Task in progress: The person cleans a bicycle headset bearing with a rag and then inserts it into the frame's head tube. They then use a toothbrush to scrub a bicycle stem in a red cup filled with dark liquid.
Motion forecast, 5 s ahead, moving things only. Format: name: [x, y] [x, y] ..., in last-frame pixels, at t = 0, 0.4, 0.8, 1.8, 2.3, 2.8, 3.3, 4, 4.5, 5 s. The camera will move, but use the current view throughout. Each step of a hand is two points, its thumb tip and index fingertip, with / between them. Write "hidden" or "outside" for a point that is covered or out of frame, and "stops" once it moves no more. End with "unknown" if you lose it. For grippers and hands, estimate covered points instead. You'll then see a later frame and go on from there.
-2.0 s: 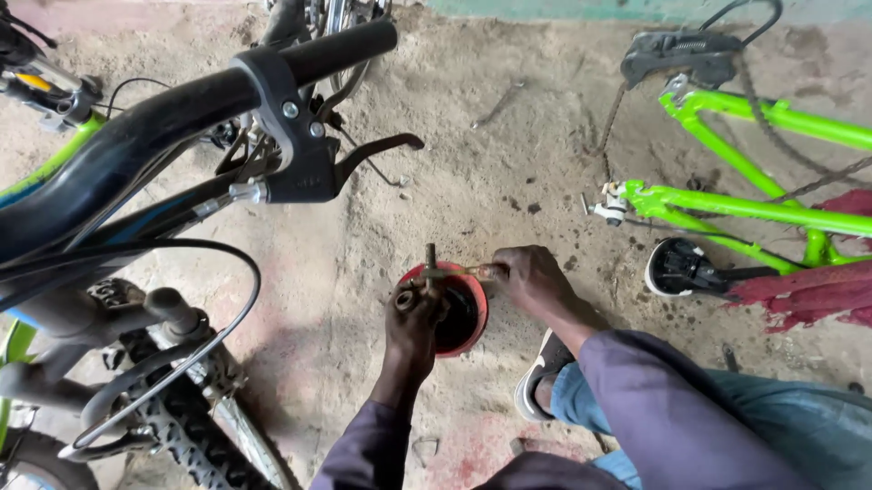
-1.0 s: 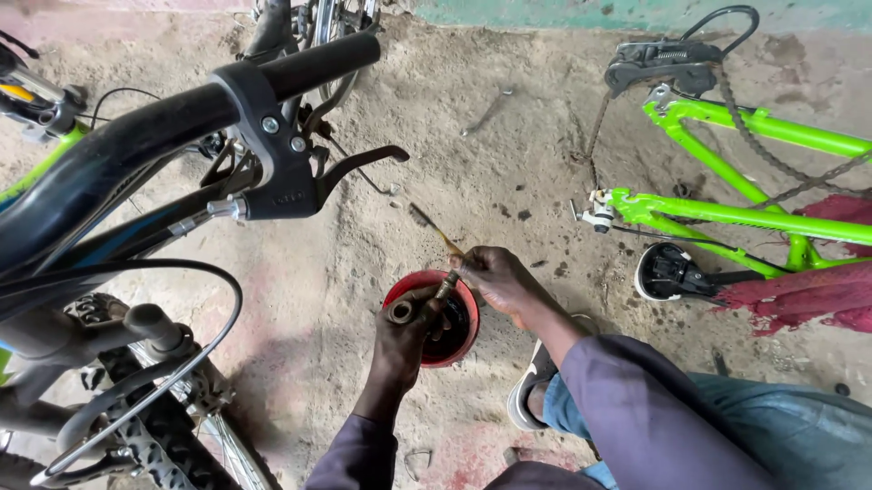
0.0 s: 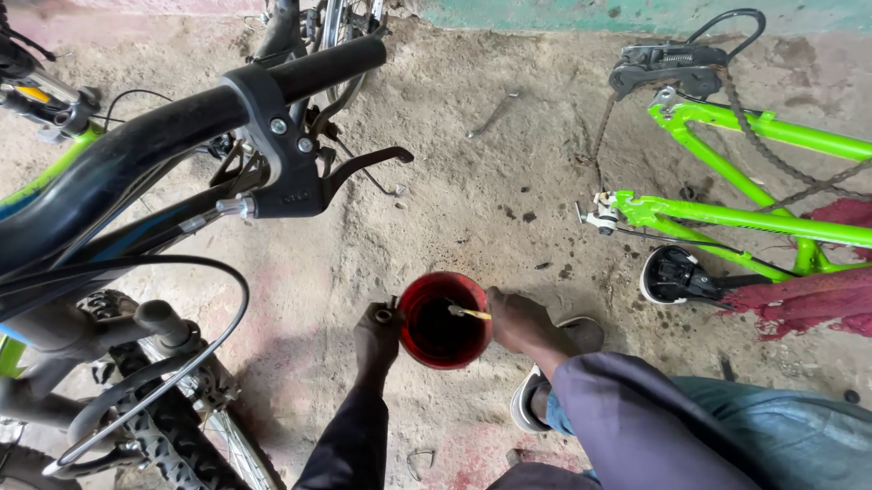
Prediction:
yellow toothbrush: [476, 314] [473, 320] [470, 327] [437, 299] [441, 294] [458, 291] [437, 309] [456, 290] [441, 295] [437, 295]
greasy metal stem parts: [386, 313] [437, 314] [410, 301] [403, 318] [402, 323] [407, 326] [409, 317] [407, 320] [410, 312] [410, 313]
red cup: [443, 320] [477, 326] [461, 321] [413, 338] stops
left hand: [405, 314]/[396, 316] [466, 319]/[442, 313] [432, 309]/[418, 304] [411, 328]/[413, 318] [417, 333]/[419, 326] [407, 330]/[420, 325] [398, 329]/[408, 322] [418, 316]/[413, 328] [385, 338]/[381, 349] [390, 347]/[388, 359]
right hand: [498, 315]/[495, 308] [511, 331]/[505, 324] [498, 340]/[506, 334] [464, 294]/[467, 293] [466, 282]/[470, 292] [480, 288]/[486, 295] [455, 298]/[471, 313] [475, 287]/[483, 298] [464, 288]/[474, 298] [460, 286]/[471, 298]

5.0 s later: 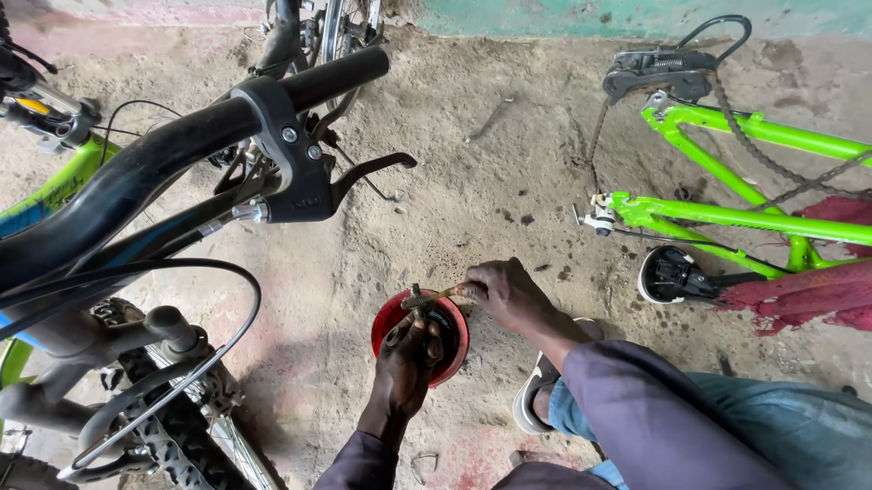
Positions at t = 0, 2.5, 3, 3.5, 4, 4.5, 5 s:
yellow toothbrush: [441, 295] [463, 319] [454, 306] [447, 306] [452, 305] [438, 316] [447, 302]
greasy metal stem parts: [414, 313] [381, 319] [401, 331] [410, 327] [413, 325] [408, 330] [405, 323]
left hand: [394, 347]/[393, 359] [387, 324]/[384, 327] [407, 336]/[408, 319] [419, 322]/[422, 309] [421, 323]/[428, 310] [411, 328]/[423, 312] [411, 333]/[422, 313]
right hand: [464, 286]/[474, 298] [493, 326]/[482, 324] [481, 299]/[476, 300] [475, 298]/[475, 305] [471, 305]/[475, 320] [465, 297]/[471, 308] [471, 300]/[477, 315]

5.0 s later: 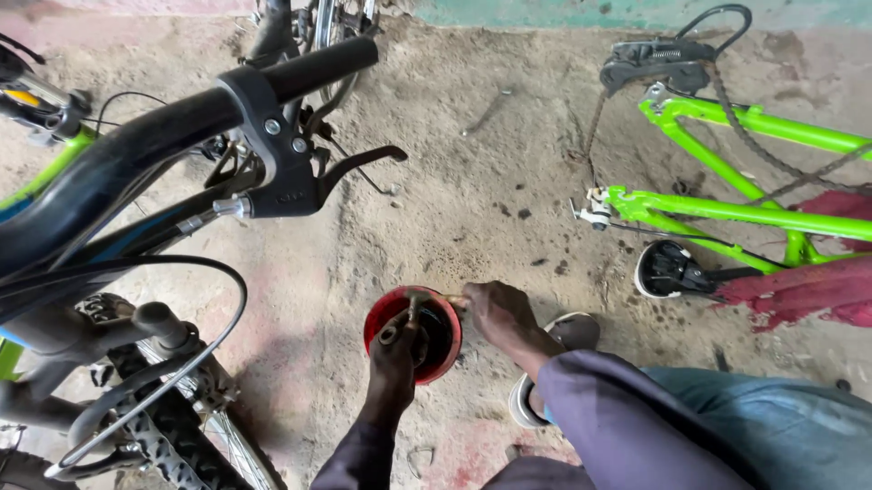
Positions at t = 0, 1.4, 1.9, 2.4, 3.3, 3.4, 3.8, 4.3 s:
yellow toothbrush: [447, 298] [445, 298] [450, 289] [471, 285] [461, 278] [490, 276] [462, 276] [447, 275]
greasy metal stem parts: [405, 320] [406, 321] [410, 318] [414, 319] [423, 311] [420, 311] [379, 312] [376, 286]
left hand: [411, 329]/[422, 309] [412, 322]/[421, 311] [415, 323]/[422, 309] [417, 322]/[420, 305] [410, 316]/[421, 312] [404, 314]/[415, 313] [394, 309]/[391, 311] [405, 277]/[397, 290]
right hand: [471, 295]/[477, 310] [481, 295]/[499, 306] [476, 290]/[472, 302] [494, 278]/[493, 303] [487, 283]/[483, 293] [509, 279]/[510, 291] [468, 281]/[471, 305] [467, 292]/[461, 305]

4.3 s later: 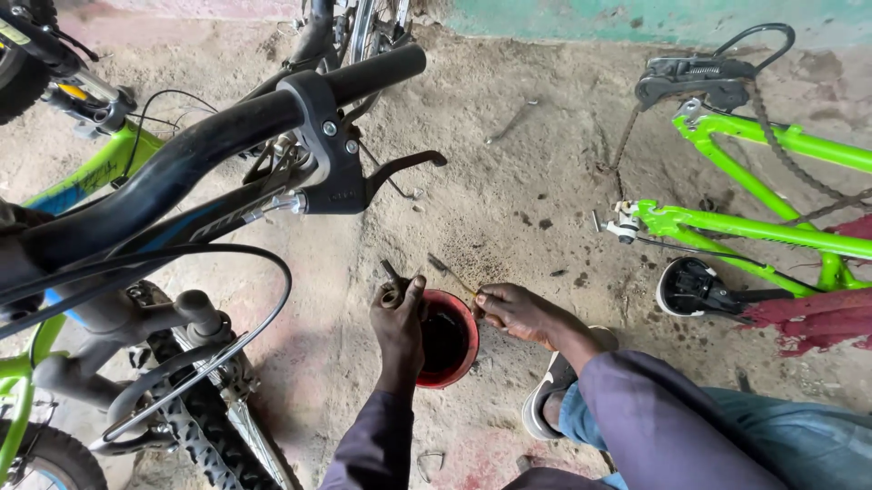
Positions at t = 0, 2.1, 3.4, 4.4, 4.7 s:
yellow toothbrush: [461, 280] [476, 325] [456, 320] [460, 302] [460, 281]
greasy metal stem parts: [392, 286] [384, 325] [360, 312] [375, 314] [399, 325]
red cup: [432, 339] [442, 340] [416, 362] stops
left hand: [421, 279]/[412, 291] [395, 338]/[388, 342] [364, 307]/[372, 317] [373, 314]/[378, 315] [400, 326]/[405, 327]
right hand: [480, 299]/[472, 312] [507, 327]/[499, 341] [494, 321]/[484, 318] [499, 307]/[495, 302] [484, 309]/[481, 298]

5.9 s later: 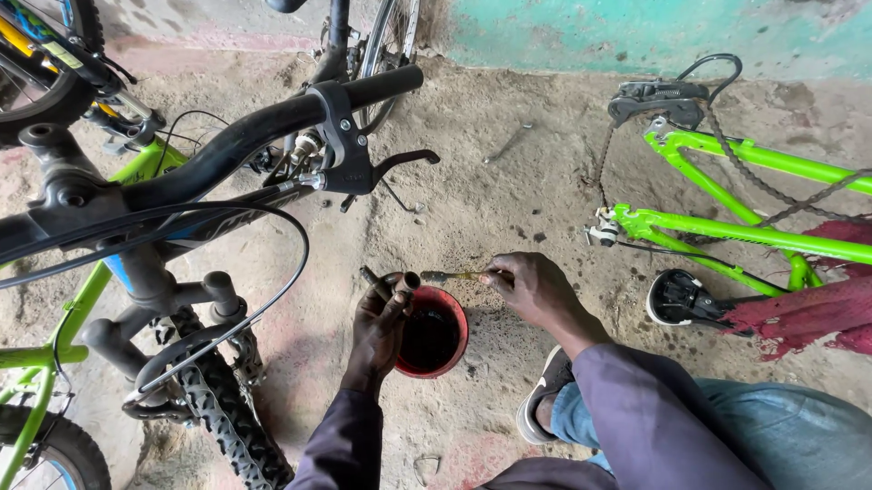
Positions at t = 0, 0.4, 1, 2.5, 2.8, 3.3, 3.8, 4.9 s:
yellow toothbrush: [462, 275] [466, 298] [459, 314] [472, 316] [457, 301] [460, 300] [457, 306] [464, 293]
greasy metal stem parts: [391, 284] [412, 283] [419, 294] [401, 304] [410, 302] [417, 304] [420, 306] [422, 298]
left hand: [405, 294]/[401, 279] [428, 295]/[423, 298] [428, 293]/[428, 306] [407, 291]/[410, 309] [411, 291]/[417, 307] [418, 297]/[424, 300] [420, 292]/[425, 308] [427, 288]/[423, 309]
right hand: [492, 274]/[492, 276] [490, 297]/[490, 311] [492, 320]/[487, 327] [496, 316]/[493, 327] [489, 304]/[486, 312] [491, 303]/[491, 315] [490, 308]/[488, 316] [486, 281]/[480, 283]

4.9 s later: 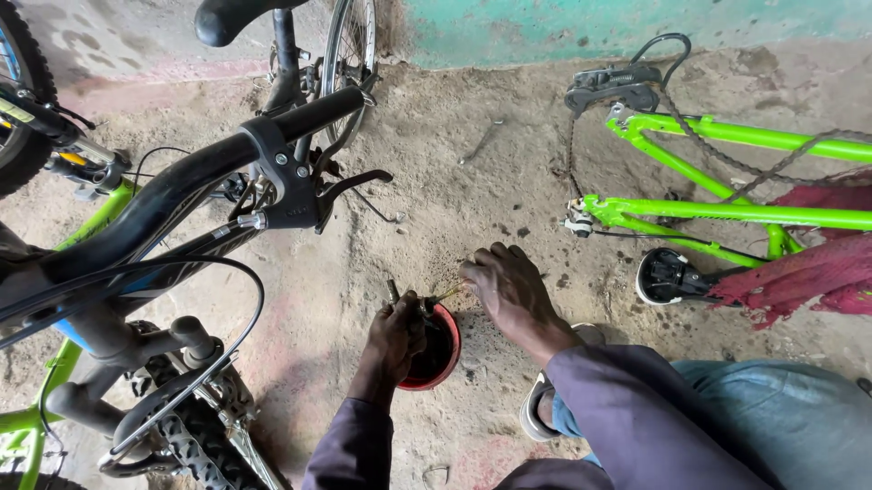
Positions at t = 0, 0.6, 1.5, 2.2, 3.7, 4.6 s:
yellow toothbrush: [451, 291] [452, 309] [442, 313] [462, 296] [458, 287] [463, 295]
greasy metal stem parts: [407, 301] [399, 293] [394, 291] [387, 285] [414, 288] [411, 302]
left hand: [412, 290]/[409, 312] [410, 284]/[405, 304] [402, 279]/[407, 292] [388, 273]/[404, 282] [418, 288]/[416, 312] [416, 295]/[417, 317]
right hand: [471, 277]/[467, 280] [479, 310]/[479, 319] [473, 331]/[466, 337] [487, 308]/[481, 317] [502, 264]/[497, 271] [481, 279]/[479, 291]

